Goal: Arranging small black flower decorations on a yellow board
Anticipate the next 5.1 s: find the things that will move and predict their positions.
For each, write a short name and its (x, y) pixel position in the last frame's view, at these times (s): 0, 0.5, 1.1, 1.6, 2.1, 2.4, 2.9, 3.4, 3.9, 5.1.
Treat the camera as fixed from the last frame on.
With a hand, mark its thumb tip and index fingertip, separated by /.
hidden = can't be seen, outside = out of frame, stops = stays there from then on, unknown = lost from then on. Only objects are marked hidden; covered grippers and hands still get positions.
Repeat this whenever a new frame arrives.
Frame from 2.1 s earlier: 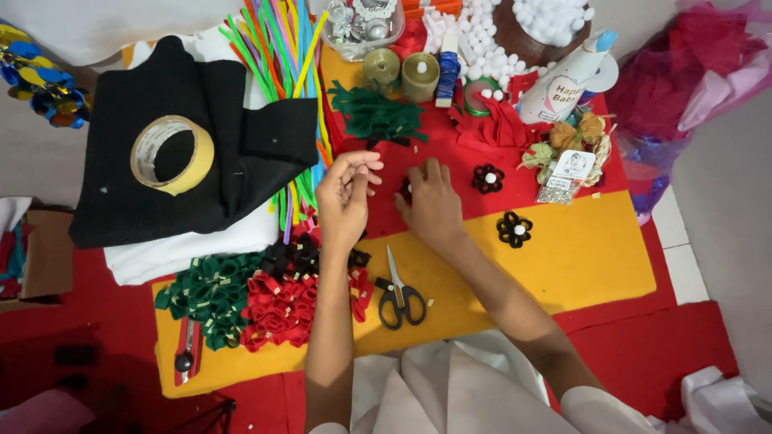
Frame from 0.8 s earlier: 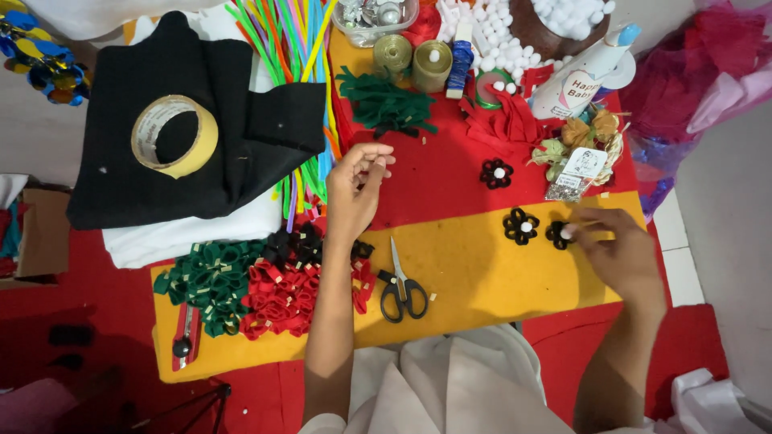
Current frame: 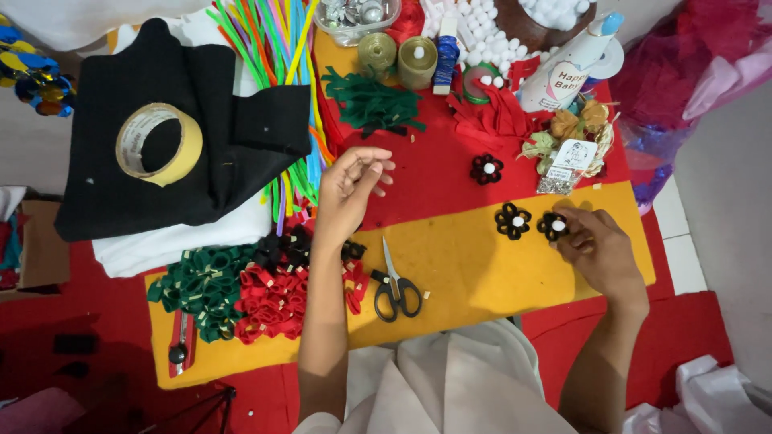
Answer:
small black felt loop: hidden hidden hidden hidden hidden (310, 250) (405, 174) (409, 173) (423, 155) (405, 172)
left hand: (380, 165)/(389, 157) (360, 200)/(363, 197) (338, 245)/(335, 234) (315, 243)/(313, 241) (316, 246)/(322, 241) (332, 240)/(337, 235) (408, 173)/(409, 158) (406, 180)/(407, 169) (414, 170)/(424, 137) (368, 146)/(388, 130)
right hand: (562, 243)/(558, 210) (501, 216)/(499, 188) (418, 180)/(411, 174) (423, 173)/(417, 170) (431, 167)/(425, 165) (435, 163)/(431, 163) (427, 170)/(422, 151) (414, 175)/(413, 168) (435, 157)/(437, 156) (416, 186)/(417, 173)

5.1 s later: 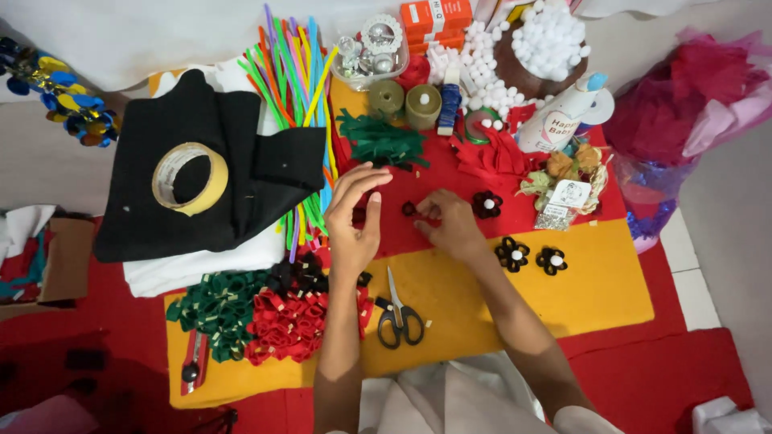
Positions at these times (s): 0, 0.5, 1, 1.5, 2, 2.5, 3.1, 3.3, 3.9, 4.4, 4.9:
small black felt loop: hidden hidden hidden hidden hidden hidden hidden hidden (381, 227) (382, 230) (428, 200)
left hand: (375, 190)/(392, 177) (371, 189)/(388, 180) (387, 197)/(403, 193) (378, 192)/(391, 191) (346, 219)/(365, 217) (306, 261)/(313, 256) (337, 273)/(336, 269) (338, 264)/(335, 264) (351, 258)/(345, 255) (373, 259)/(370, 259) (410, 230)/(403, 193)
right hand: (420, 221)/(420, 209) (416, 217)/(420, 209) (409, 223)/(416, 213) (412, 222)/(417, 212) (416, 222)/(419, 210) (428, 262)/(430, 256) (434, 272)/(434, 271) (434, 271)/(435, 271) (426, 262)/(424, 254) (389, 237)/(390, 232) (430, 202)/(434, 200)

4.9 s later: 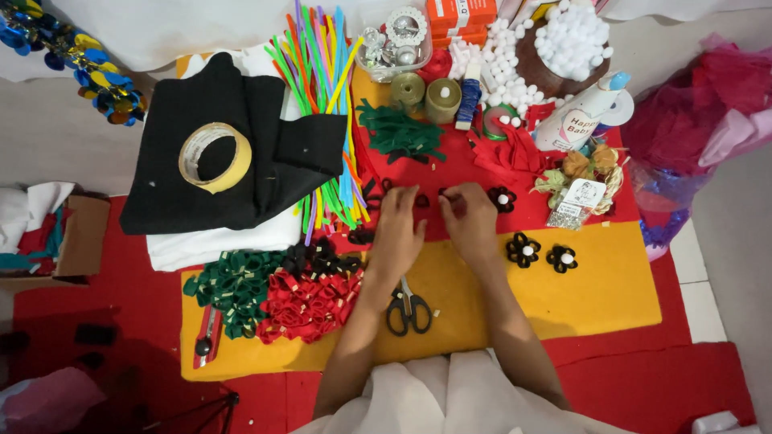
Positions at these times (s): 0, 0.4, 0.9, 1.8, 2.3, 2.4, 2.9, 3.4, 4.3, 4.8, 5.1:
small black felt loop: (443, 193) (433, 197) stops
left hand: (423, 222)/(418, 185) (418, 212)/(421, 193) (418, 212)/(421, 191) (421, 211)/(417, 200) (421, 211)/(420, 203) (422, 211)/(419, 203) (419, 207)/(420, 205) (421, 210)/(420, 188) (346, 240)/(342, 243) (317, 252)/(315, 248) (317, 252)/(315, 246)
right hand: (443, 196)/(448, 194) (444, 205)/(439, 191) (440, 207)/(432, 187) (437, 207)/(431, 189) (434, 209)/(432, 201) (435, 206)/(432, 199) (433, 206)/(432, 204) (436, 209)/(436, 189) (445, 207)/(458, 175) (445, 206)/(453, 180) (446, 205)/(451, 181)

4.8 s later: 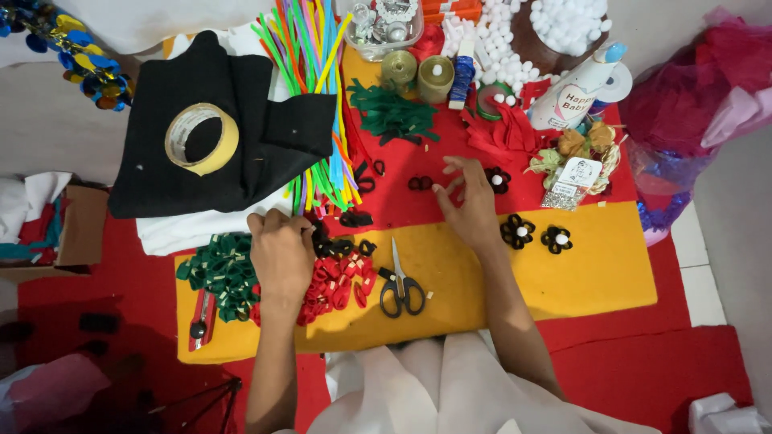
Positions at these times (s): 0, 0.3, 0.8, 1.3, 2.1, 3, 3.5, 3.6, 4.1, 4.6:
small black felt loop: hidden hidden (308, 231) (423, 182) (431, 189) stops
left hand: (308, 233)/(306, 229) (309, 233)/(307, 227) (350, 213)/(351, 201) (413, 182)/(418, 177) (410, 197)/(415, 166) (420, 195)/(420, 171) stops
right hand: (438, 186)/(446, 158) (439, 184)/(444, 160) (435, 185)/(439, 166) (431, 188)/(429, 172) (440, 195)/(435, 183) (443, 188)/(436, 172) (444, 189)/(441, 178) (443, 188)/(438, 174) (442, 186)/(433, 173) (441, 186)/(429, 174)

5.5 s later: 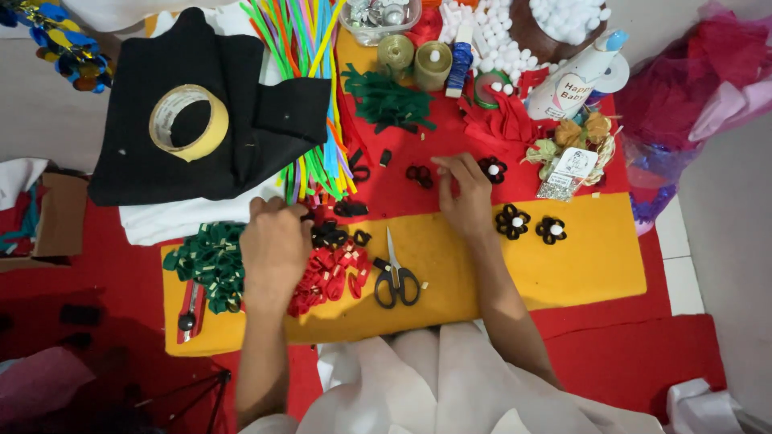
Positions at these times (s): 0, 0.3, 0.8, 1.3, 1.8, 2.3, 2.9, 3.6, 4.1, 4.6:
small black felt loop: hidden hidden (297, 225) (372, 207) (404, 187) (406, 183) stops
left hand: (310, 226)/(306, 218) (311, 227)/(297, 212) (315, 215)/(307, 208) (366, 212)/(369, 199) (406, 187)/(398, 195) (400, 194)/(408, 175) (414, 187)/(404, 182) (414, 182)/(408, 172) (412, 186)/(415, 156) (393, 172)/(405, 166)
right hand: (445, 171)/(429, 161) (445, 171)/(428, 163) (448, 166)/(436, 160) (447, 166)/(441, 155) (443, 168)/(439, 155) (440, 168)/(438, 156) (440, 169)/(437, 157) (435, 175)/(423, 161) (436, 174)/(422, 161) (455, 167)/(460, 135)

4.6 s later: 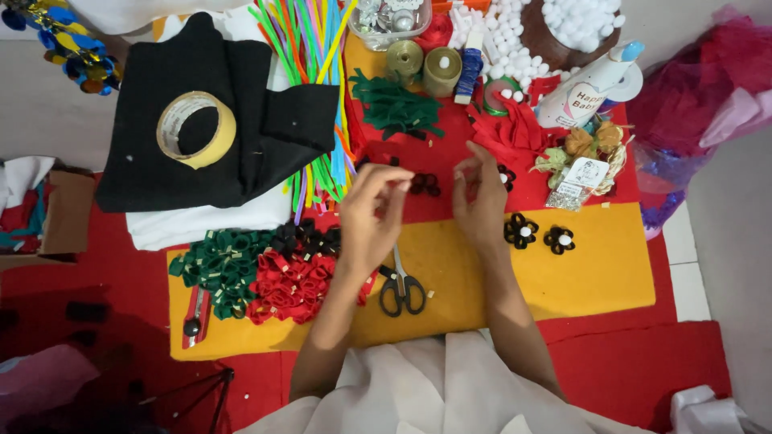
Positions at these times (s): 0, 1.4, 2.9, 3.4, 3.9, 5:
small black felt loop: hidden (326, 246) (426, 196) stops
left hand: (401, 183)/(414, 177) (354, 224)/(356, 219) (410, 202)/(422, 201) (414, 200)/(423, 202) (416, 201)/(422, 195) (417, 205)/(418, 166)
right hand: (463, 175)/(469, 143) (454, 177)/(452, 162) (458, 175)/(463, 158) (453, 177)/(457, 161) (453, 182)/(445, 163) (428, 208)/(430, 169)

